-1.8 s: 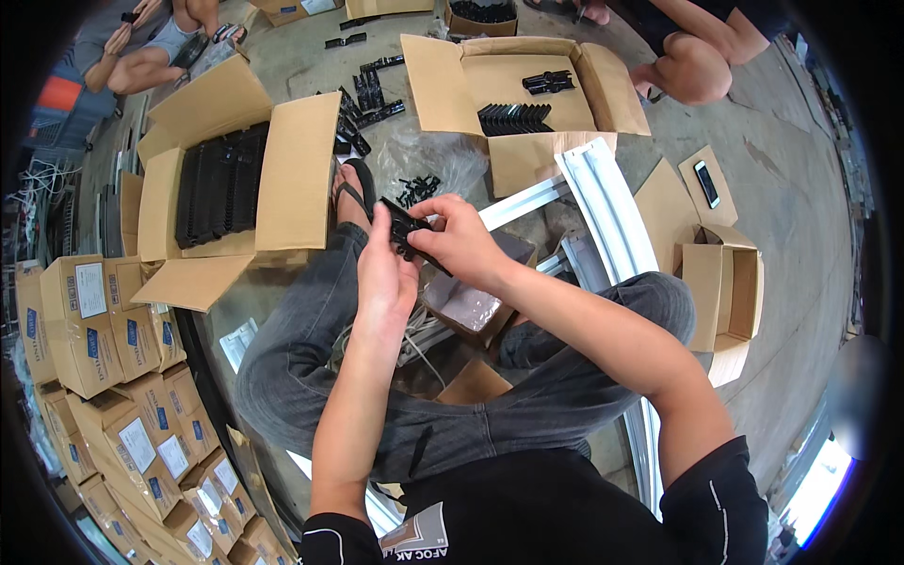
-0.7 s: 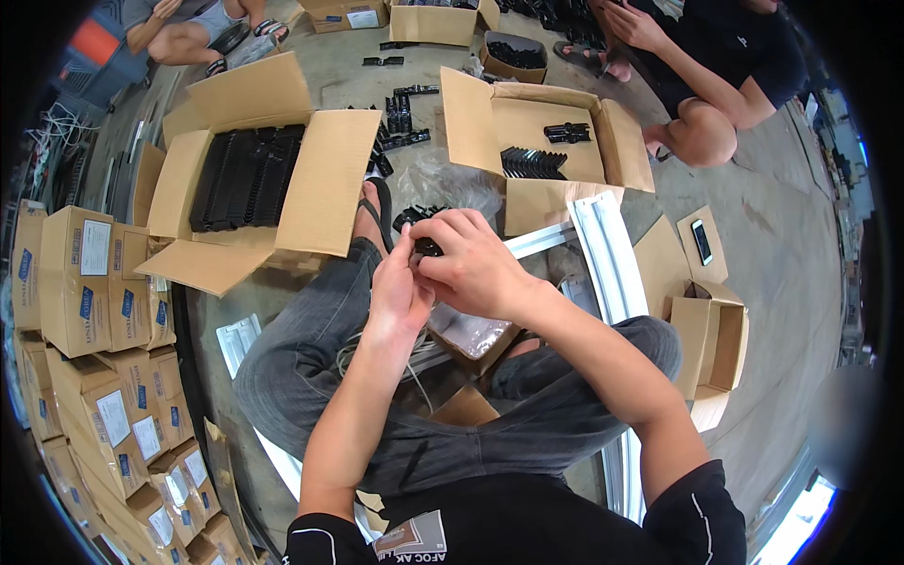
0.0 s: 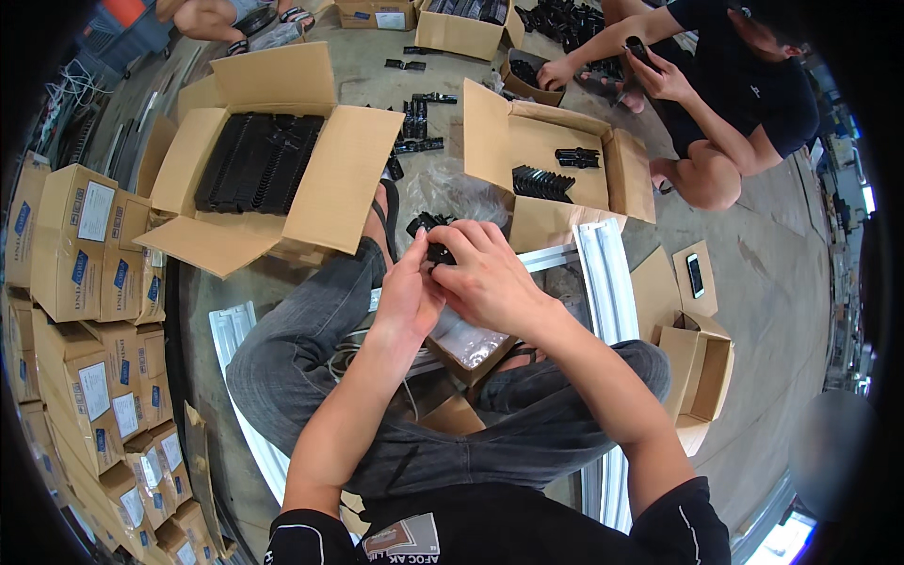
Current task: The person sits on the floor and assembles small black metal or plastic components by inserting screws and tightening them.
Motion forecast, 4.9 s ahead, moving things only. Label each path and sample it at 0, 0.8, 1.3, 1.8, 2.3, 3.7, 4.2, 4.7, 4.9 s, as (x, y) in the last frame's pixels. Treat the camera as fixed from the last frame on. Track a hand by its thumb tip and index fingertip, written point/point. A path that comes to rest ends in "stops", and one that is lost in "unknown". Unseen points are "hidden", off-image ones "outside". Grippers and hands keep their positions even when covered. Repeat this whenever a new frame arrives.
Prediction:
black metal pipe joint: (439, 251) (457, 263) stops
left hand: (421, 231)/(439, 229) (431, 236)/(446, 234) (435, 239)/(446, 244) stops
right hand: (449, 291)/(449, 277) (464, 243)/(467, 232) (461, 257)/(471, 248) (464, 257)/(465, 246) (465, 257)/(469, 246) (467, 263)/(477, 253) (461, 262)/(473, 251) (469, 261)/(478, 252) (460, 261)/(471, 250)

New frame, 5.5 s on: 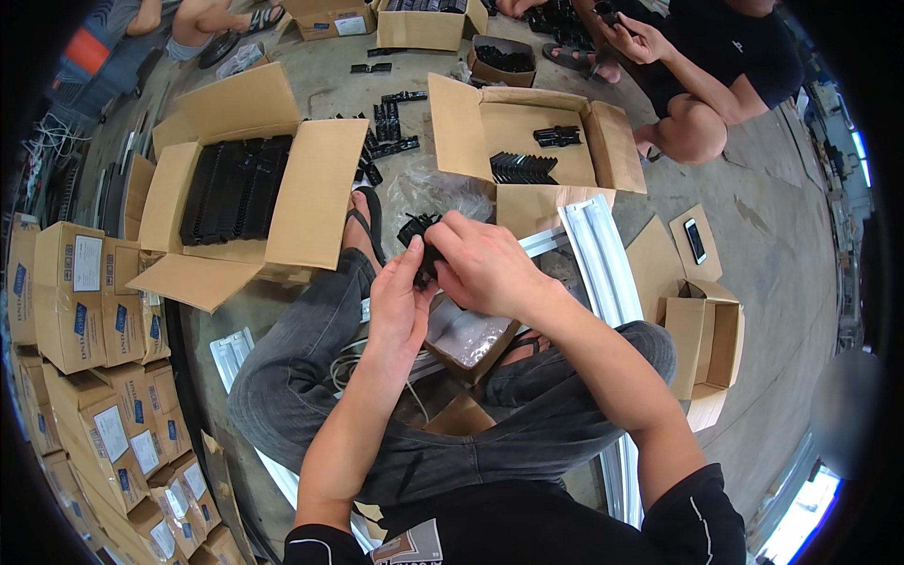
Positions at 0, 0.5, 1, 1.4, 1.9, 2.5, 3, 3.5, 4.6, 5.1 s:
black metal pipe joint: (431, 261) (435, 272) (432, 260) (428, 263) (430, 260) (409, 251) (407, 242) (419, 246) (449, 257) (444, 252)
left hand: (412, 241)/(423, 249) (410, 244)/(423, 249) (407, 243)/(422, 245) (407, 241)/(422, 242) (405, 242)/(422, 239) (385, 237)/(406, 236) (395, 236)/(420, 237) (419, 241)/(430, 249) (458, 275)/(456, 264) (451, 270)/(453, 250)
right hand: (439, 263)/(451, 251) (439, 266)/(448, 250) (440, 264)/(450, 250) (437, 262)/(448, 250) (433, 272)/(442, 243) (432, 281)/(443, 251) (424, 266)/(436, 238) (438, 279)/(451, 262) (443, 241)/(447, 233) (440, 247)/(457, 236)

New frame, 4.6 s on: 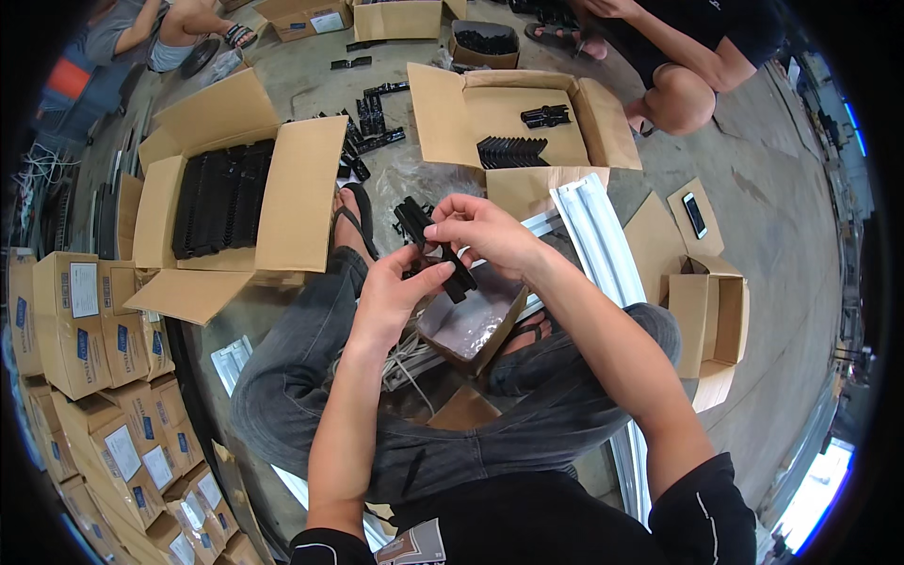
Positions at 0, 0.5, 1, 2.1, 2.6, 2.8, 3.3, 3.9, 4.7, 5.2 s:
black metal pipe joint: (438, 250) (432, 245) (430, 252) (437, 251) (411, 241) (352, 225) (372, 233) (376, 229) (416, 246) (429, 243)
left hand: (448, 268)/(446, 256) (440, 263)/(441, 242) (441, 267)/(440, 249) (449, 264)/(448, 248) (421, 250)/(421, 234) (356, 233)/(360, 211) (373, 243)/(384, 225) (378, 241)/(383, 219) (417, 267)/(427, 236) (431, 264)/(438, 231)
right hand: (430, 235)/(435, 225) (427, 241)/(444, 228) (432, 249)/(432, 233) (441, 240)/(444, 234) (421, 203)/(433, 215) (454, 185)/(454, 200) (410, 222)/(410, 221) (425, 217)/(427, 210) (487, 216)/(468, 195) (475, 224)/(472, 212)

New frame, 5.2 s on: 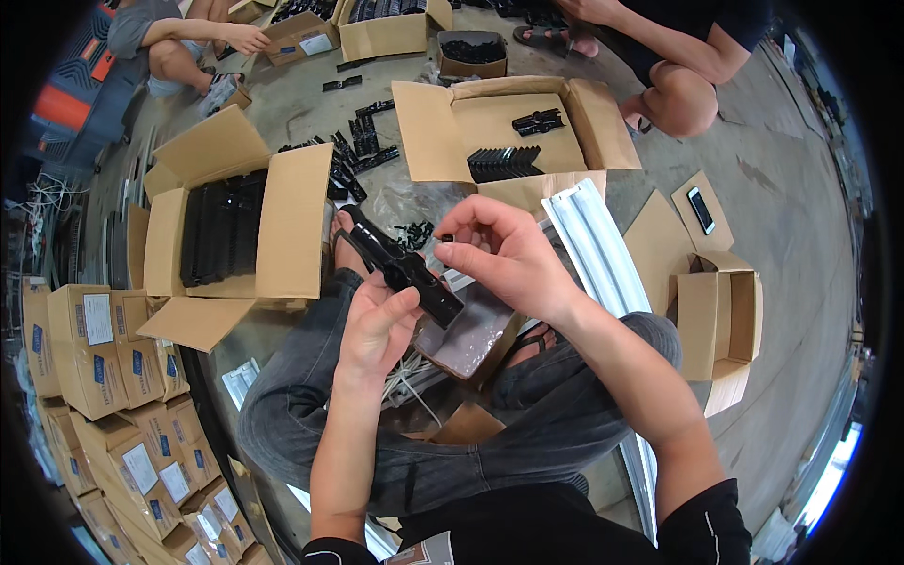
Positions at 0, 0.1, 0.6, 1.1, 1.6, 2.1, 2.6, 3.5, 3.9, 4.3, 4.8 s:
black metal pipe joint: (405, 271) (406, 272) (406, 274) (412, 281) (415, 286) (421, 291) (424, 291) (399, 257) (390, 264) (377, 270) (375, 268)
small black screw: (446, 239) (445, 251) (432, 275) (423, 266) hidden hidden hidden hidden hidden hidden hidden
left hand: (407, 293)/(416, 258) (411, 295)/(415, 256) (412, 292)/(414, 260) (404, 276)/(417, 265) (387, 276)/(407, 259) (393, 283)/(415, 260) (391, 282)/(414, 260) (381, 265)/(395, 253) (382, 265)/(411, 263) (378, 264)/(399, 256) (368, 266)/(392, 246)
right hand: (445, 252)/(443, 238) (441, 262)/(438, 251) (438, 270)/(429, 270) (436, 267)/(437, 266) (435, 275)/(427, 266) (443, 278)/(437, 274) (446, 282)/(440, 280) (428, 278)/(423, 256) (427, 263)/(417, 270) (422, 263)/(426, 257) (413, 314)/(415, 299)

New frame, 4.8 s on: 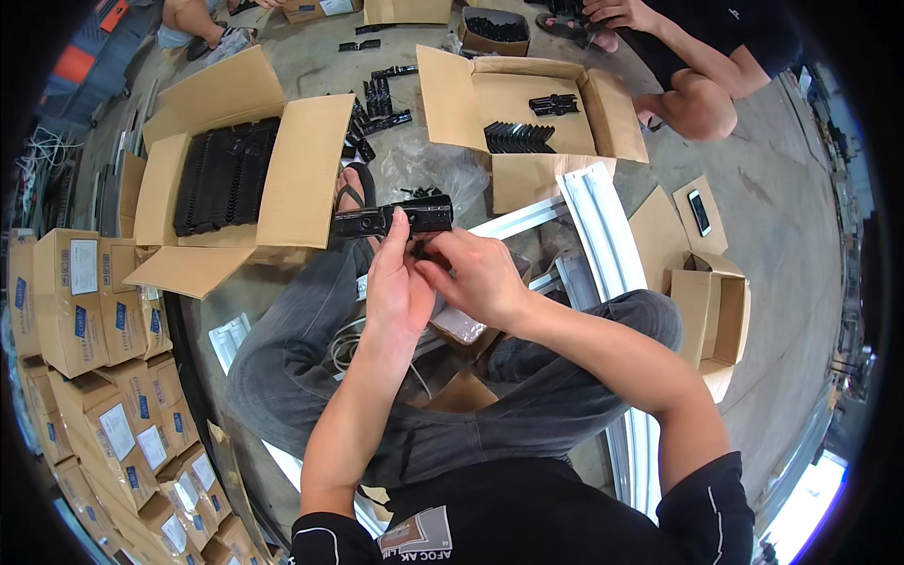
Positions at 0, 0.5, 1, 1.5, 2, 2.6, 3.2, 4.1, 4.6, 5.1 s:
left hand: (389, 213)/(414, 197) (400, 214)/(407, 191) (421, 219)/(431, 212) (407, 209)/(438, 221) (409, 216)/(432, 222) (418, 222)/(430, 223) (410, 218)/(428, 225) stops
right hand: (429, 268)/(433, 253) (436, 269)/(440, 254) (447, 251)/(452, 240) (454, 236)/(451, 222) (451, 237)/(454, 223) (445, 235)/(455, 227) (444, 240)/(455, 234) (445, 237)/(461, 229) stops

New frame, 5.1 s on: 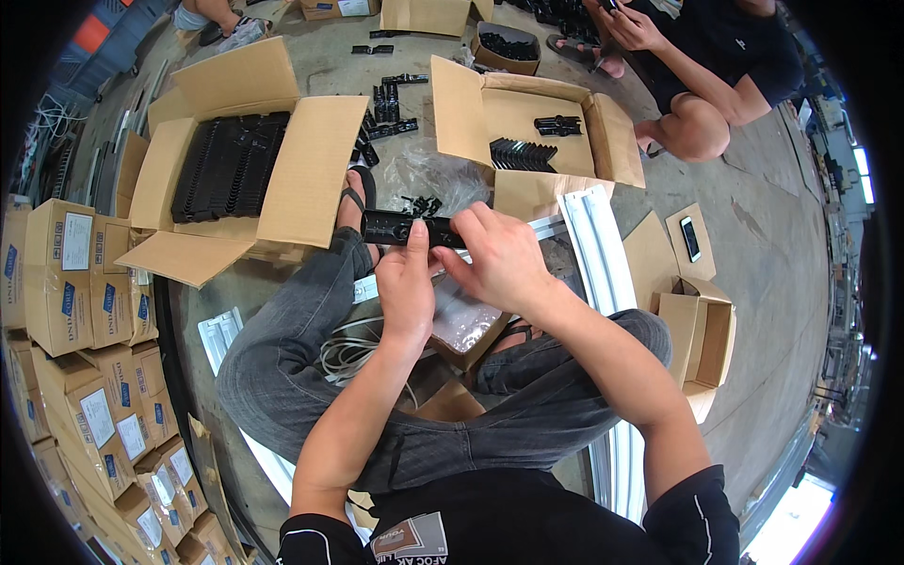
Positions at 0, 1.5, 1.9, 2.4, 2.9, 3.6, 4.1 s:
black metal pipe joint: (414, 230) (417, 234) (422, 231) (422, 227) (478, 216) (441, 155) (417, 179)
left hand: (416, 226)/(436, 228) (417, 224)/(445, 239) (413, 221)/(441, 238) (422, 221)/(448, 241) (403, 232)/(412, 244) (401, 234)/(411, 255) (408, 234)/(415, 260)
right hand: (455, 249)/(466, 236) (451, 255)/(459, 235) (454, 260)/(458, 224) (438, 256)/(461, 238) (479, 229)/(500, 224) (443, 169)/(463, 166) (418, 194)/(431, 196)

